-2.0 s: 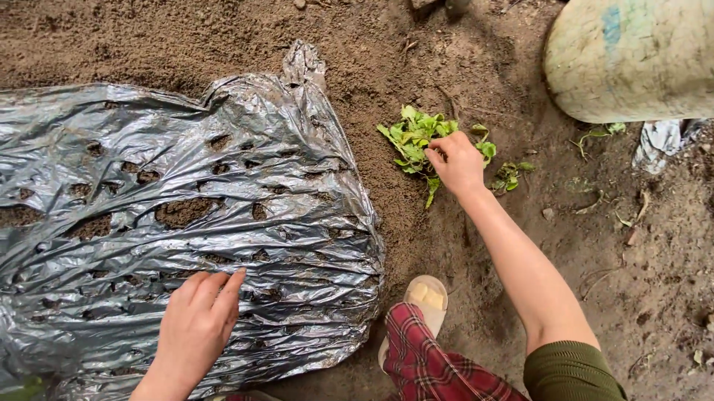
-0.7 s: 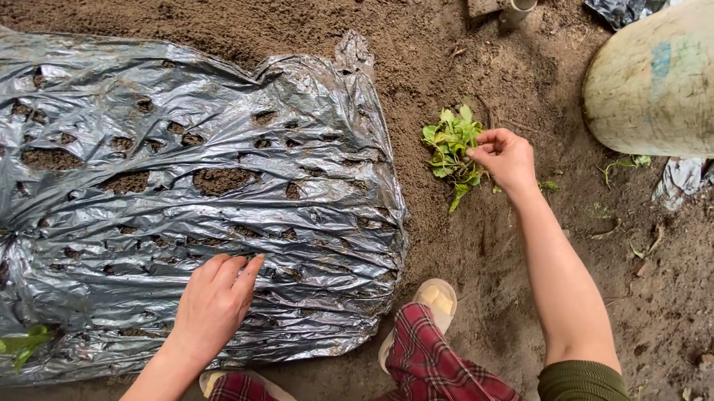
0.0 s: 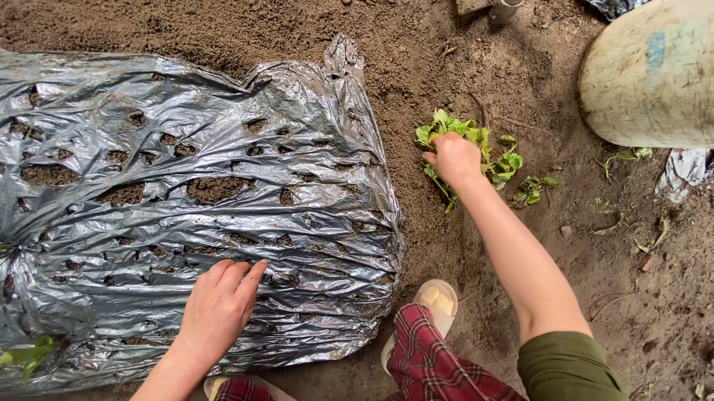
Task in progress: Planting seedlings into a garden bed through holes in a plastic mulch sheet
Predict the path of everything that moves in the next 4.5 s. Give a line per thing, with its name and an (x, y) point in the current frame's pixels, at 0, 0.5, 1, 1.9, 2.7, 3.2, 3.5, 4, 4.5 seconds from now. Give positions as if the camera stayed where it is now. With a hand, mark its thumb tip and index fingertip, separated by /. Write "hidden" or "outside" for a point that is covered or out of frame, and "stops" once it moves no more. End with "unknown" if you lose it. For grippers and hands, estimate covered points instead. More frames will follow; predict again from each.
seedling with green and yellow leaves: hidden hidden hidden hidden hidden (479, 140) (476, 136) (341, 172) (165, 214)
left hand: (250, 285)/(262, 262) (252, 284)/(265, 260) (255, 285)/(266, 261) (257, 284)/(268, 261) (257, 283)/(268, 259) (246, 268)/(245, 264) (252, 268)/(256, 254) (224, 283)/(224, 277) (133, 295)/(126, 284)
right hand: (425, 152)/(438, 150) (455, 160)/(455, 156) (448, 171)/(454, 169) (476, 157)/(467, 156) (434, 163)/(447, 162) (477, 152)/(479, 153) (474, 142)/(478, 141) (346, 187)/(338, 155) (182, 241)/(166, 227)

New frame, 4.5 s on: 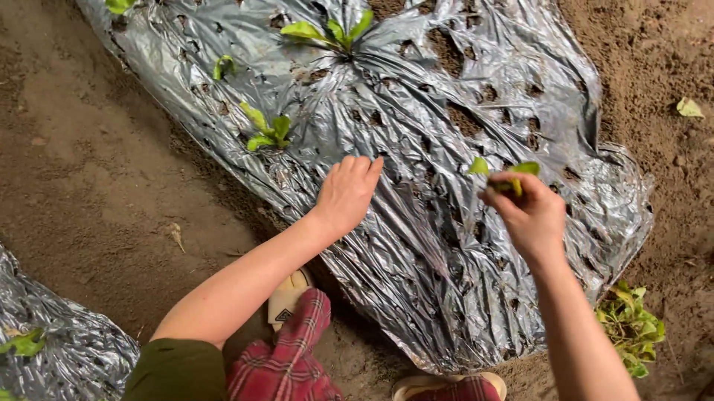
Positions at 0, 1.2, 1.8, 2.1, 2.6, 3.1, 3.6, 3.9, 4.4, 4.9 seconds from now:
seedling with green and yellow leaves: (504, 174) (430, 119) (441, 112) (406, 121) (399, 120) (400, 127) (396, 126) (398, 124) (392, 122) (401, 124)
left hand: (376, 178)/(381, 165) (395, 149)/(396, 145) (392, 150)/(409, 127) (387, 152)/(390, 139) (389, 134)/(394, 123) (392, 151)/(395, 126) (387, 147)/(395, 121) (383, 155)/(393, 120) (377, 151)/(387, 114) (371, 125)/(365, 137)
right hand: (481, 198)/(489, 181) (419, 127)/(431, 114) (425, 129)/(431, 113) (408, 136)/(407, 124) (405, 136)/(406, 117) (405, 146)/(413, 128) (402, 140)/(404, 125) (405, 140)/(409, 119) (559, 203)/(559, 205) (635, 380)/(637, 393)

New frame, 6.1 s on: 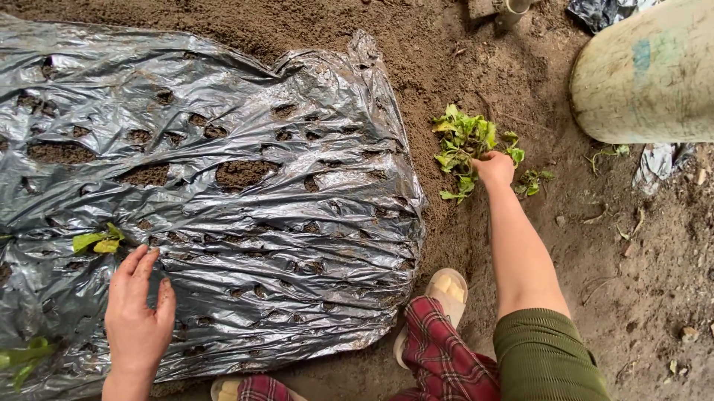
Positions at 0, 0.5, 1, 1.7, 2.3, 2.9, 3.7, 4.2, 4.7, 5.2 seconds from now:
wilted olive-green seedling: (484, 159) (512, 123) (441, 96) (167, 265) (155, 319) (126, 335) (159, 320) (171, 325) (182, 325) (151, 341)
left hand: (162, 280)/(153, 251) (167, 279)/(162, 248) (201, 289)/(201, 264) (189, 333)/(190, 331) (181, 337)/(173, 327) (177, 343)/(173, 336) (158, 347)/(151, 339) (182, 337)/(154, 318) (191, 334)/(173, 319) (159, 351)/(135, 331)
right hand: (470, 161)/(476, 162) (522, 139)/(514, 141) (444, 142)/(445, 135) (182, 294)/(174, 278) (172, 326)/(166, 318) (135, 350)/(127, 347) (188, 315)/(182, 313) (193, 320)/(169, 310) (193, 322)/(175, 316) (211, 283)/(221, 281)

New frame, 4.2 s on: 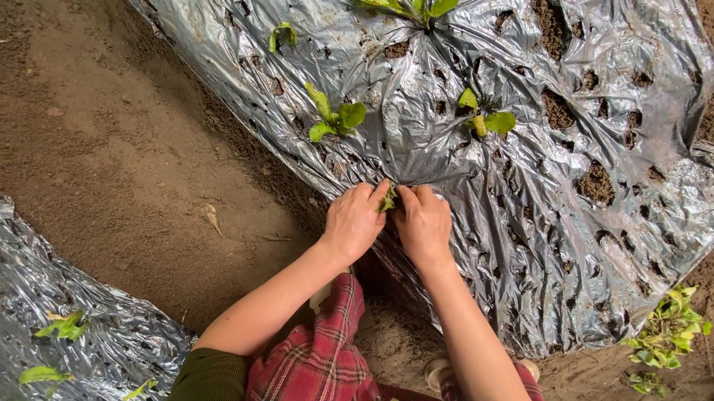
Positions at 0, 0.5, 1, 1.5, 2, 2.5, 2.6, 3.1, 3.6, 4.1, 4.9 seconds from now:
leafy bright green seedling: hidden hidden hidden (669, 363) (669, 363) (669, 363) (669, 363) (679, 366) (680, 376) (653, 371) (635, 363)
left hand: (383, 215)/(385, 182) (381, 216)/(385, 194) (373, 211)/(380, 181) (319, 186)/(321, 133) (663, 328)/outside (615, 363)/(665, 341) (613, 360)/(667, 343) (609, 352)/(662, 341) (613, 354)/(669, 348) (602, 350)/(659, 345) (602, 350)/(657, 345)
right hand: (399, 212)/(400, 189) (395, 212)/(394, 196) (483, 226)/(489, 232) (679, 385)/(684, 389) (666, 380)/(674, 377) (665, 375)/(663, 374) (674, 364)/(669, 365) (691, 371)/(690, 369) (695, 382)/(693, 375) (668, 379)/(661, 370) (640, 384)/(649, 363)

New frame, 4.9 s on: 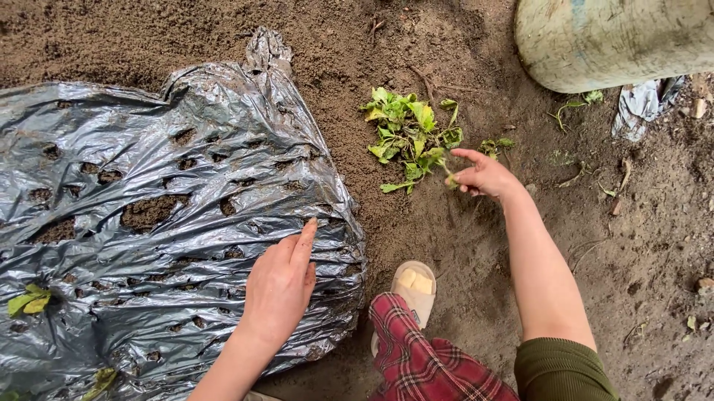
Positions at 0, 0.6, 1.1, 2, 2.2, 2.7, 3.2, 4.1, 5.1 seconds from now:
leafy bright green seedling: (440, 168) (436, 177) (434, 175) (448, 128) (328, 147) (139, 261) (158, 271) stops
left hand: (307, 266)/(311, 222) (309, 266)/(317, 224) (308, 265)/(318, 225) (264, 303)/(268, 257) (220, 341)/(224, 314) (191, 293)/(177, 267) (191, 291)/(188, 281) (184, 298)/(173, 279) (190, 287)/(167, 270)
right hand: (455, 179)/(450, 153) (452, 187)/(452, 174) (435, 182)/(446, 165) (444, 136)/(443, 127) (341, 164)/(330, 144) (149, 268)/(154, 252) (176, 260)/(160, 259) (176, 254)/(171, 260) (195, 266)/(169, 251)

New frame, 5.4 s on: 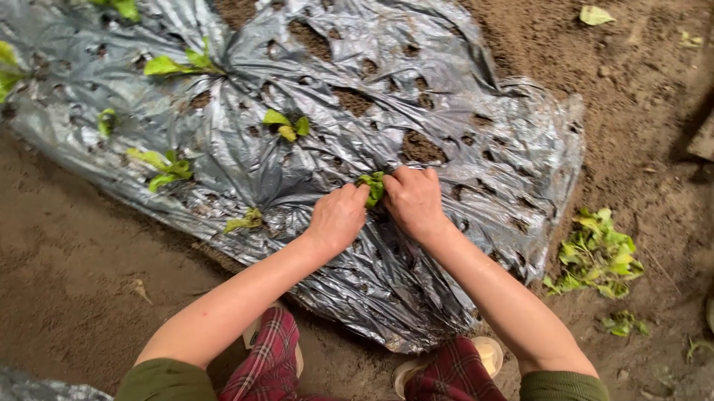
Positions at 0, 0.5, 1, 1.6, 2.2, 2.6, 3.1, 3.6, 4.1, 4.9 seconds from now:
small seedling with muddy roots: hidden hidden (623, 269) (623, 278) (665, 299) (662, 272) (614, 254) (519, 231) (505, 244) (469, 221)
left hand: (363, 209)/(366, 187) (379, 228)/(380, 210) (406, 247)/(417, 224) (412, 257)/(429, 237) (415, 259)/(431, 238) (419, 261)/(436, 242) (399, 265)/(431, 251) (419, 257)/(450, 235) (425, 257)/(453, 238) (426, 255)/(454, 232)
right hand: (388, 198)/(388, 188) (626, 234)/(637, 243) (631, 329)/(652, 325) (606, 288)/(611, 284) (667, 303)/(668, 295) (645, 283)/(663, 266) (605, 257)/(613, 248) (530, 248)/(532, 240) (502, 251)/(508, 255) (463, 230)/(480, 228)

